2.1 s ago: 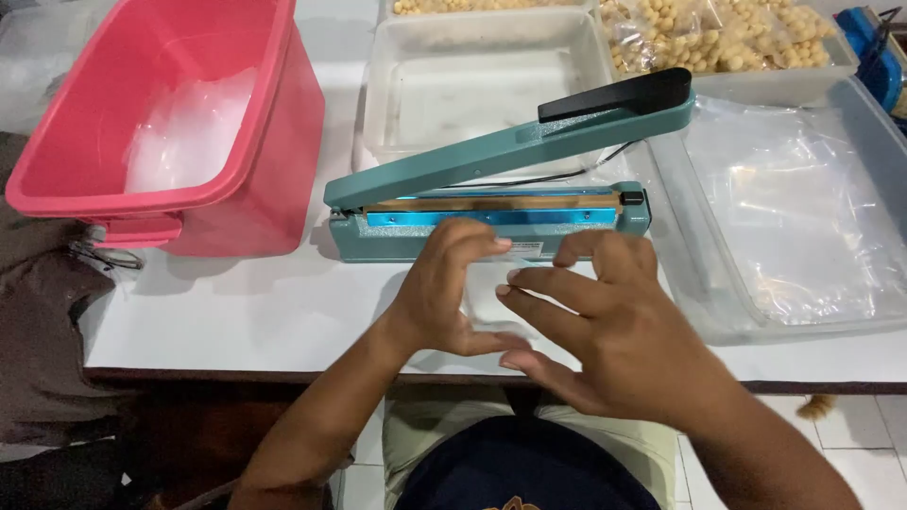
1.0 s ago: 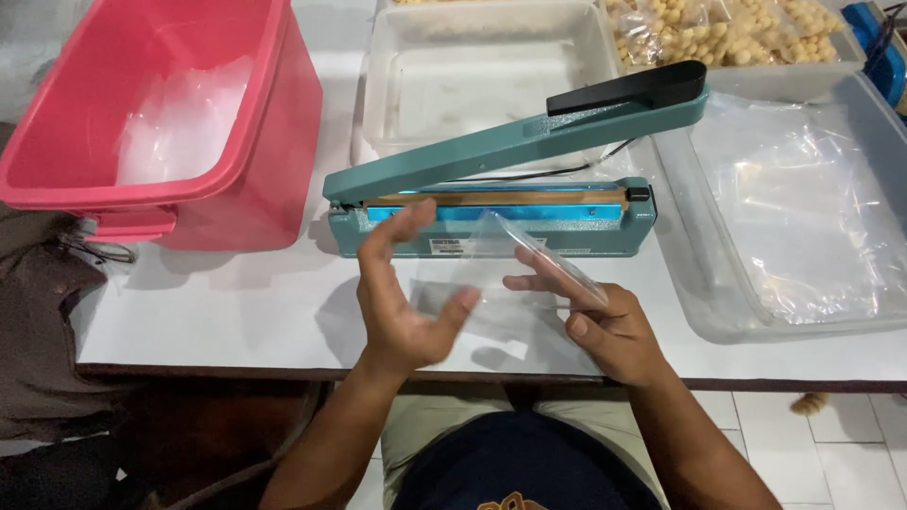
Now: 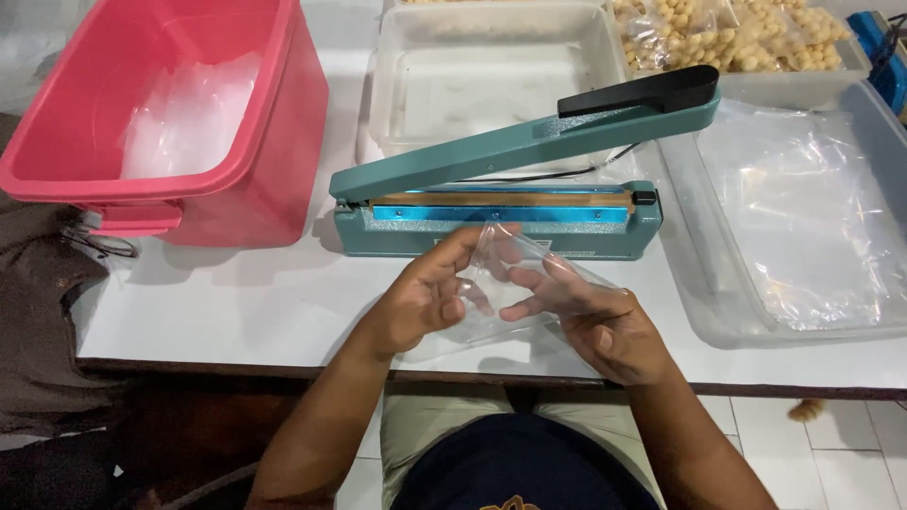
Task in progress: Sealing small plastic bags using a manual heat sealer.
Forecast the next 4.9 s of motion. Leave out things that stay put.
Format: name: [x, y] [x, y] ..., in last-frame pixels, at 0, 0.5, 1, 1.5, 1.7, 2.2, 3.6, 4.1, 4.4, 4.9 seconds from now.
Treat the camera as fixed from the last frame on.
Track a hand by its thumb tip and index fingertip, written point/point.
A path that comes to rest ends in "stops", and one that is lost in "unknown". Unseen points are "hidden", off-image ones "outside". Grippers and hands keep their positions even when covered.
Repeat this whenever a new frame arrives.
small clear plastic bag: [510, 286] [500, 274] [494, 281] [481, 277] [462, 257] [522, 278] [800, 213] hidden hidden hidden
left hand: [457, 312]/[507, 226] [515, 365]/[515, 215] [507, 381]/[529, 230] [491, 358]/[509, 216] [487, 329]/[481, 189] [536, 328]/[545, 266] [575, 313]/[592, 278] [549, 312]/[567, 285] [431, 263]/[440, 221] [165, 155]/[172, 107]
right hand: [599, 339]/[548, 259] [578, 347]/[542, 253] [534, 319]/[494, 303] [541, 330]/[500, 283] [576, 289]/[555, 255] [563, 272]/[567, 247] [822, 241]/[838, 193] [747, 255]/[734, 218] unknown

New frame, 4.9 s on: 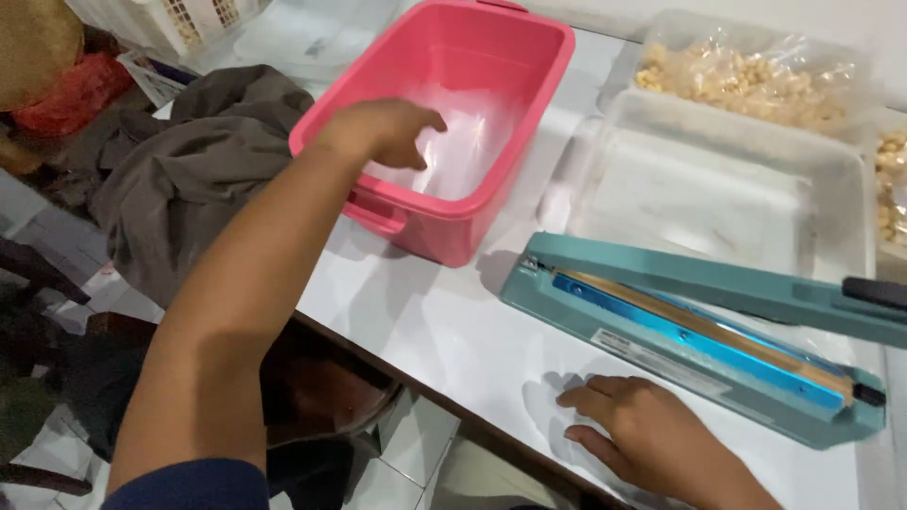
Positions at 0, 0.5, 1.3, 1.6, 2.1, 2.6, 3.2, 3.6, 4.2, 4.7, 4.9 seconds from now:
small clear plastic bag: hidden [447, 144] [457, 64] [493, 72] [681, 362] [705, 432] [692, 423] [664, 398] [654, 385] stops
left hand: [423, 164]/[441, 125] [417, 190]/[413, 145] [416, 55]/[417, 53] [454, 59]/[444, 42] [607, 324]/[582, 292] [616, 395]/[633, 341] [602, 429]/[624, 353] [600, 410]/[610, 332] [596, 392]/[614, 332] stops
right hand: [569, 436]/[560, 409] [568, 437]/[560, 418] [571, 434]/[559, 411] [587, 417]/[588, 364] [693, 421]/[738, 369] [700, 473]/[745, 390] [679, 486]/[727, 383] [678, 456]/[710, 374] [665, 441]/[694, 366] [671, 445]/[705, 371] [716, 446]/[751, 385]

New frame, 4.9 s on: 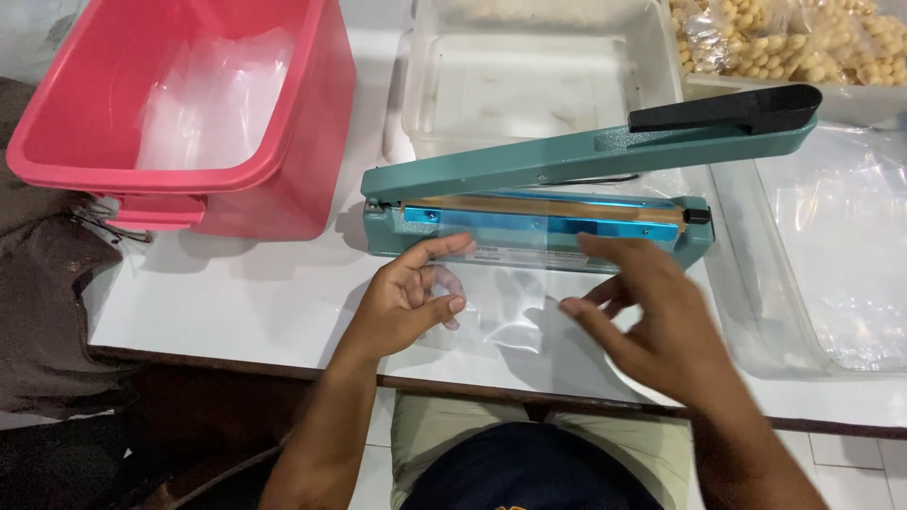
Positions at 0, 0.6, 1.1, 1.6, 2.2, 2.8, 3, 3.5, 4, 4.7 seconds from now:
teal heat sealer with black-handled lever: [581, 156] [575, 157] [559, 174] [551, 185] [546, 192] [545, 194] [542, 195] stops
small clear plastic bag: [492, 278] [488, 282] [484, 281] [489, 282] [492, 283] [553, 278] stops
left hand: [463, 303]/[464, 240] [465, 304]/[466, 238] [463, 303]/[463, 239] [464, 304]/[464, 238] [464, 304]/[464, 240] [452, 310]/[437, 244] [513, 271]/[497, 184] [566, 255]/[541, 165] [571, 252]/[543, 164] [574, 257]/[543, 163]
right hand: [570, 307]/[584, 240] [596, 134]/[657, 26] [591, 149]/[649, 120] [595, 162]/[640, 141] [595, 172]/[633, 157] [594, 174]/[623, 146] [592, 176]/[621, 148] [575, 188]/[610, 140] [570, 190]/[613, 126] [573, 191]/[616, 129]

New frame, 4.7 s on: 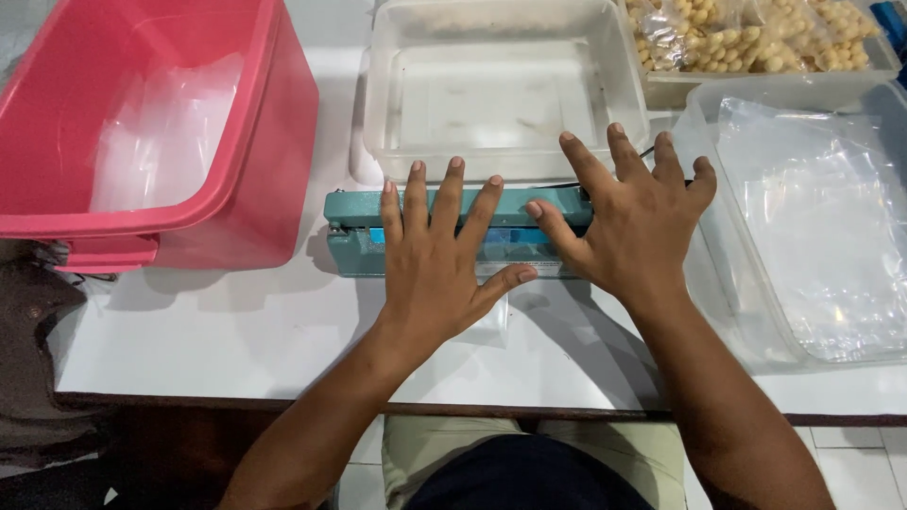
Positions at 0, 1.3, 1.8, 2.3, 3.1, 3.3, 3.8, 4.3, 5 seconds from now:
teal heat sealer with black-handled lever: [503, 208] [505, 209] [507, 206] [506, 207] [513, 204] [519, 193] [532, 170] [542, 168] [542, 168]
small clear plastic bag: [492, 319] [492, 319] [492, 319] [492, 319] [459, 298] [456, 300] [454, 307] [452, 317] [448, 317]
left hand: [536, 271]/[499, 178] [533, 336]/[502, 261] unknown
right hand: [532, 203]/[570, 137] [533, 205]/[572, 145] [536, 204]/[575, 143] [535, 204]/[574, 144] [538, 199]/[580, 142] [533, 190]/[584, 119] [545, 163]/[605, 74] [503, 319]/[509, 278] [494, 308]/[499, 251]

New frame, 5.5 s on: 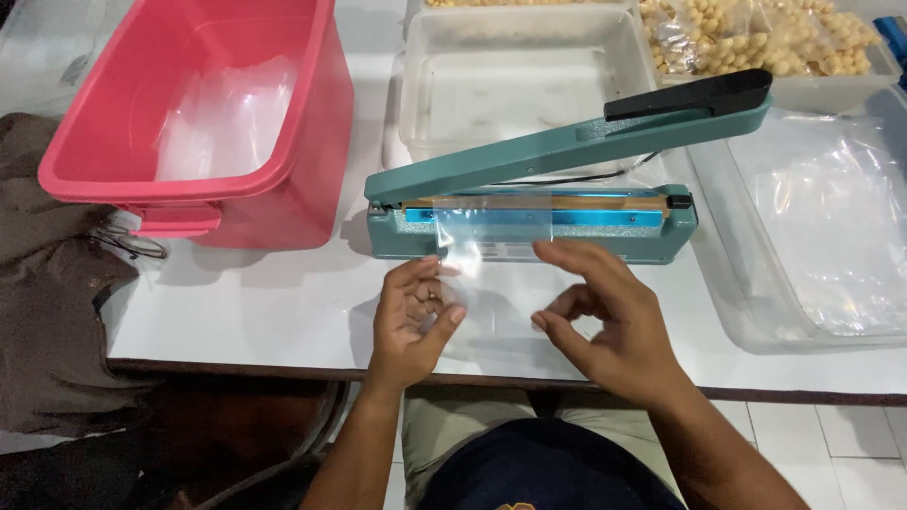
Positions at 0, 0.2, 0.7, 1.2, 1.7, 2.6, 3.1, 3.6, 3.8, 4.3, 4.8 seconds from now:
small clear plastic bag: [493, 266] [516, 288] [554, 311] [603, 288] [645, 219] [850, 210] [817, 237] hidden hidden hidden hidden
left hand: [458, 304]/[438, 261] [467, 322]/[464, 286] [473, 335]/[495, 301] [558, 281]/[548, 289] [592, 231]/[586, 259] [634, 270]/[628, 263] [636, 300]/[626, 285] [509, 274]/[511, 234] [304, 122]/[301, 98] [254, 179]/[241, 135] [203, 142]/[211, 150]
right hand: [545, 315]/[543, 248] [567, 344]/[567, 289] [617, 327]/[609, 303] [658, 288]/[649, 294] [715, 254]/[707, 265] outside [795, 257]/[793, 210] unknown

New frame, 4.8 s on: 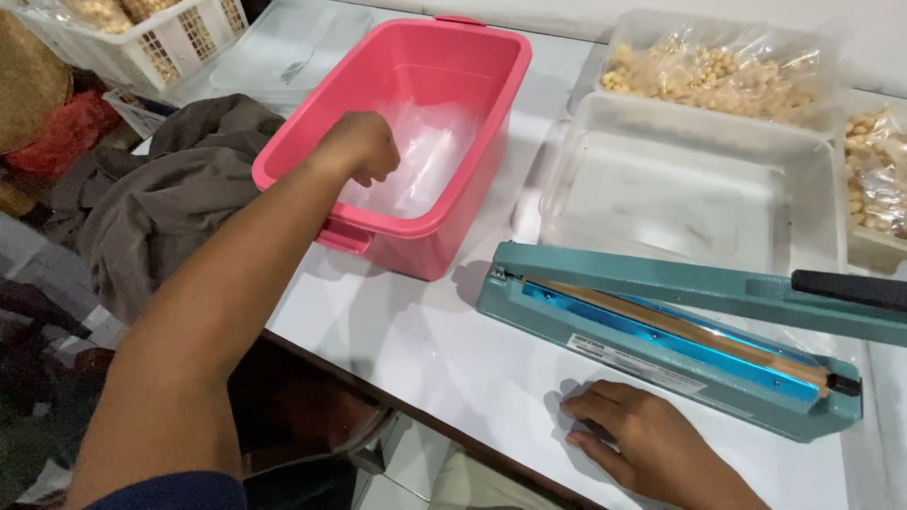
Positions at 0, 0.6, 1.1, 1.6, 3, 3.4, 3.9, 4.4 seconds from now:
small clear plastic bag: [414, 159] [459, 107] [676, 440] [656, 410] [624, 382] [617, 381] stops
left hand: [380, 166]/[383, 172] [397, 93]/[396, 45] [595, 408]/[600, 312] [601, 412]/[589, 351] [585, 410]/[595, 338] [574, 419]/[582, 344] [565, 416]/[575, 345] [568, 417]/[580, 338]
right hand: [574, 441]/[561, 413] [600, 418]/[605, 361] [750, 448]/[727, 443] [694, 445]/[732, 406] [657, 427]/[686, 367] stops

